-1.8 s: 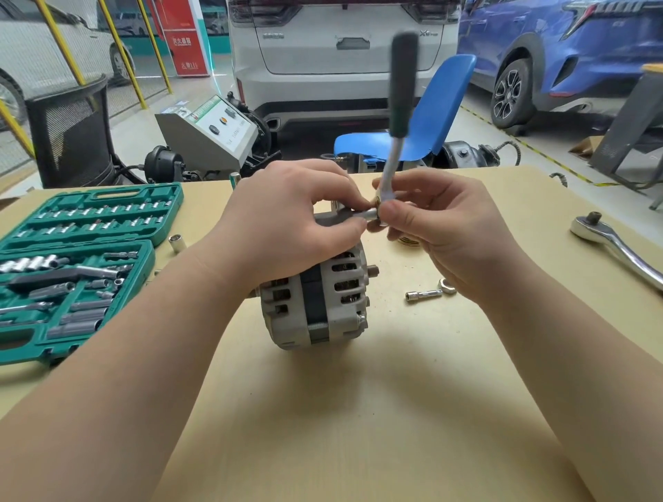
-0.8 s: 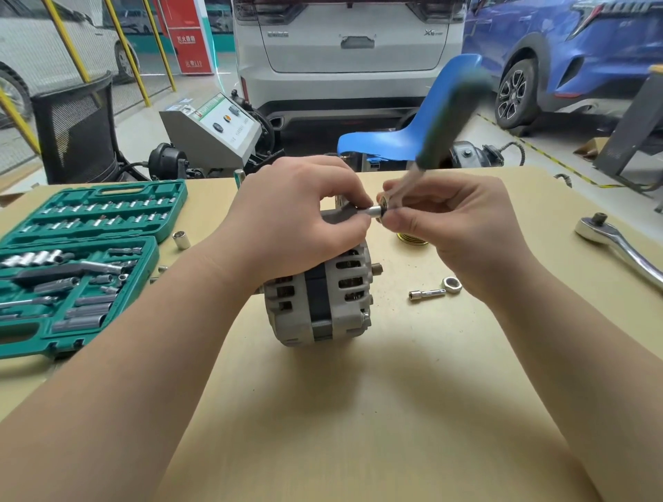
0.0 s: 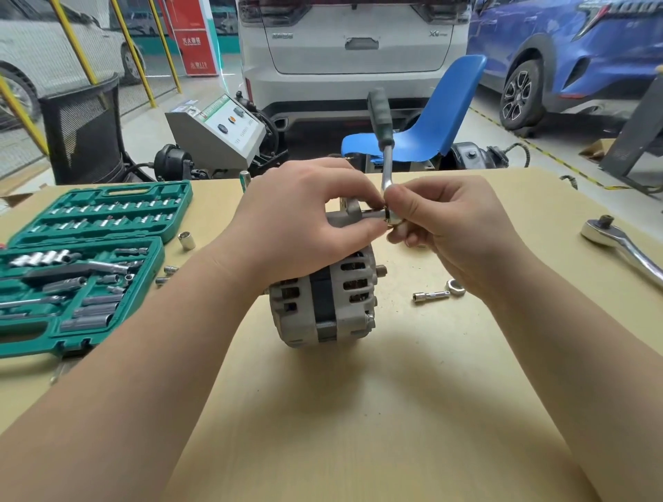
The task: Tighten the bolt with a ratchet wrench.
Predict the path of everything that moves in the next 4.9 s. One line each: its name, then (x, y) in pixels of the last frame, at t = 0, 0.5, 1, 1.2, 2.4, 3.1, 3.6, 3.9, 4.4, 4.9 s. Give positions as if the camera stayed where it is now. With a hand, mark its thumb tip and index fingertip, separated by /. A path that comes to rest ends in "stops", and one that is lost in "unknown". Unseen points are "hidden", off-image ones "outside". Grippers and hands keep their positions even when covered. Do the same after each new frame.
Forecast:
green-handled ratchet wrench: (386, 150) (416, 143) (436, 263) (423, 145) (436, 177) (399, 130) (433, 168) (402, 130) (408, 134) (439, 208)
left hand: (388, 212)/(387, 203) (379, 209)/(376, 212) (374, 205)/(377, 211) (375, 208)/(379, 196) (376, 208)/(380, 200) (378, 207)/(381, 201) (378, 207)/(375, 210) stops
right hand: (386, 191)/(379, 197) (389, 210)/(385, 190) (388, 251)/(388, 203) (385, 210)/(384, 200) (393, 218)/(390, 192) (385, 197)/(379, 192) (387, 224)/(387, 196) (389, 202)/(382, 195) (384, 207)/(382, 193) (387, 226)/(391, 199)

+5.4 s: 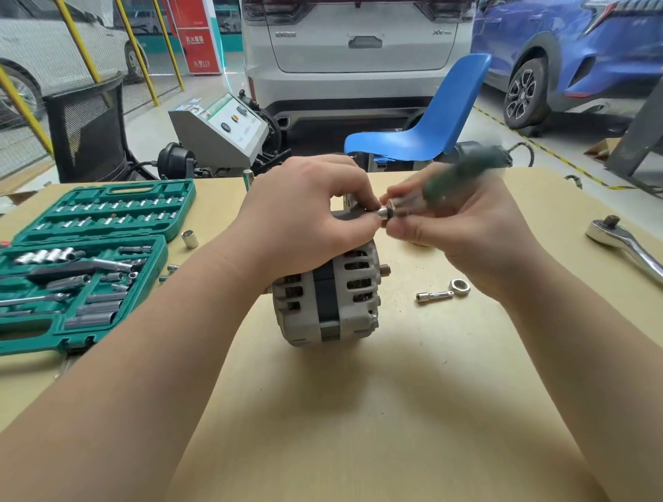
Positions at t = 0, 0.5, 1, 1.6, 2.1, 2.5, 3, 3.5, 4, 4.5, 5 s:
green-handled ratchet wrench: (440, 187) (400, 132) (397, 133) (393, 132) (405, 128) (444, 199) (439, 244) (424, 146) (411, 130) (400, 132) (392, 146)
left hand: (380, 207)/(375, 210) (383, 207)/(380, 208) (385, 208)/(384, 200) (381, 207)/(385, 202) (382, 206)/(385, 199) (379, 206)/(379, 205) stops
right hand: (388, 228)/(393, 201) (391, 198)/(382, 196) (389, 191)/(381, 195) (384, 189)/(376, 192) (388, 201)/(384, 192) (394, 226)/(396, 199) (391, 234)/(390, 202) (392, 216)/(388, 193) (391, 208)/(385, 193) (387, 196)/(381, 194) (387, 189)/(378, 196)

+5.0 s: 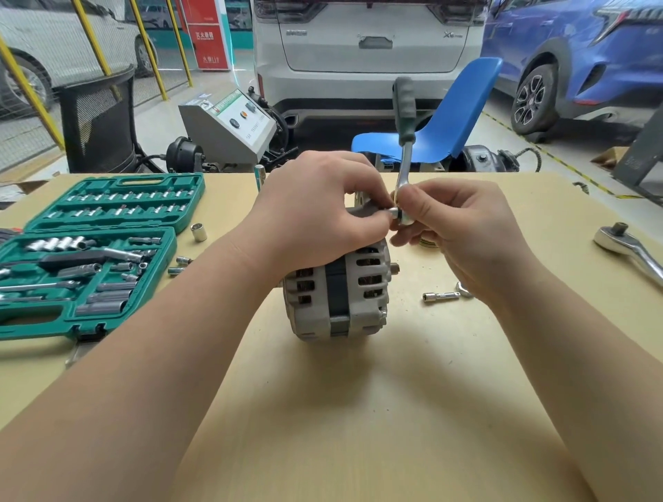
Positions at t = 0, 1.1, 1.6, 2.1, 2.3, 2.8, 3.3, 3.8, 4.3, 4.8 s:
green-handled ratchet wrench: (407, 145) (434, 141) (446, 157) (434, 145) (456, 224) (416, 137) (462, 172) (453, 168) (461, 198) (452, 146)
left hand: (393, 204)/(395, 206) (392, 204)/(391, 207) (390, 205)/(392, 197) (390, 204)/(391, 206) (388, 204)/(388, 205) (393, 203)/(395, 208) (393, 205)/(391, 208) (390, 212)/(389, 195) (308, 139)/(335, 167) (382, 180)/(370, 176)
right hand: (401, 188)/(391, 195) (407, 215)/(400, 184) (401, 219)/(397, 190) (404, 217)/(398, 188) (402, 237)/(406, 199) (401, 196)/(393, 202) (404, 227)/(405, 206) (400, 217)/(399, 185) (402, 223)/(403, 189) (405, 214)/(403, 189)

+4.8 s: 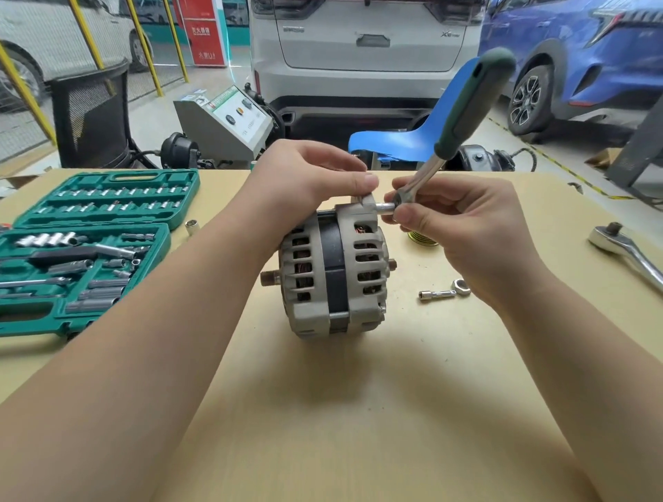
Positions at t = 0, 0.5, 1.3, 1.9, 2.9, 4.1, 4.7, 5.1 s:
green-handled ratchet wrench: (450, 143) (455, 190) (429, 137) (452, 210) (450, 185) (438, 160) (406, 134) (421, 129)
left hand: (380, 177)/(367, 173) (360, 177)/(380, 190) (406, 195)/(392, 214) (398, 189)/(390, 201) (394, 187)/(387, 205) (381, 180)/(389, 198) (401, 197)/(388, 205) (383, 190)/(385, 204)
right hand: (402, 211)/(400, 186) (397, 221)/(399, 186) (397, 198)/(388, 190) (396, 231)/(404, 201) (395, 228)/(407, 191) (394, 217)/(402, 194) (395, 189)/(391, 196) (395, 206)/(394, 179)

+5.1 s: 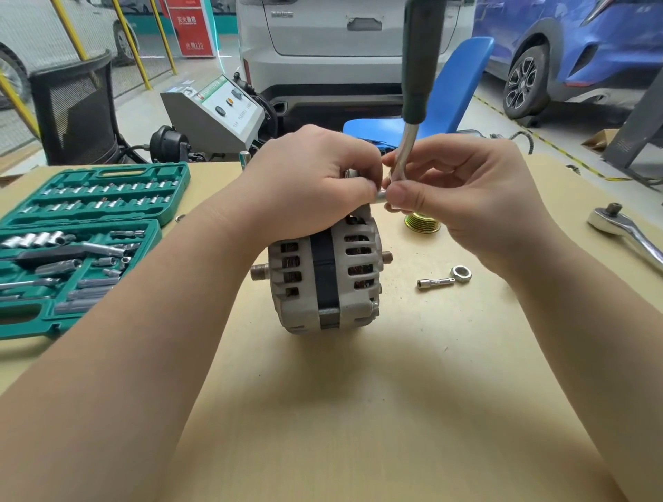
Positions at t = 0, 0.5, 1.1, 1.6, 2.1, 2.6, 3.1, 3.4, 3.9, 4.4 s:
green-handled ratchet wrench: (414, 109) (401, 114) (391, 156) (454, 177) (416, 109) (450, 181) (442, 173) (429, 123) (435, 249) (436, 219)
left hand: (377, 176)/(379, 191) (387, 190)/(385, 198) (392, 195)/(384, 197) (384, 198)/(376, 202) (389, 198)/(380, 190) (381, 198)/(375, 196) (368, 170)/(371, 188) (380, 158)/(360, 187) (390, 146)/(373, 192) (399, 132)/(396, 186)
right hand: (389, 192)/(388, 163) (385, 192)/(387, 165) (390, 170)/(379, 193) (394, 218)/(397, 185) (388, 180)/(386, 181) (396, 216)/(393, 180) (392, 210)/(401, 189) (386, 197)/(392, 185) (396, 230)/(396, 193) (395, 223)/(395, 183)

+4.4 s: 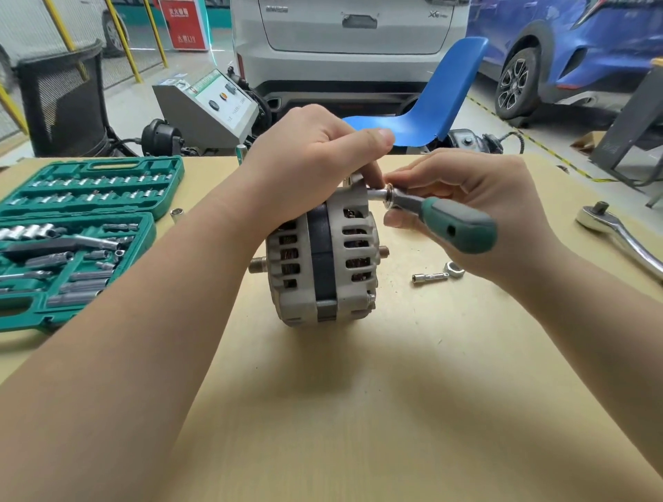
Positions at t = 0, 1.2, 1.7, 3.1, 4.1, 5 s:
green-handled ratchet wrench: (433, 212) (433, 222) (427, 122) (400, 103) (413, 106) (442, 180)
left hand: (399, 126)/(394, 180) (388, 135)/(381, 180) (381, 129)/(379, 179) (375, 123)/(382, 176) (375, 120)/(379, 178) (374, 126)/(379, 180)
right hand: (393, 216)/(394, 177) (391, 219)/(395, 168) (387, 194)/(391, 176) (385, 175)/(381, 177) (385, 176)/(385, 176) (390, 206)/(397, 183)

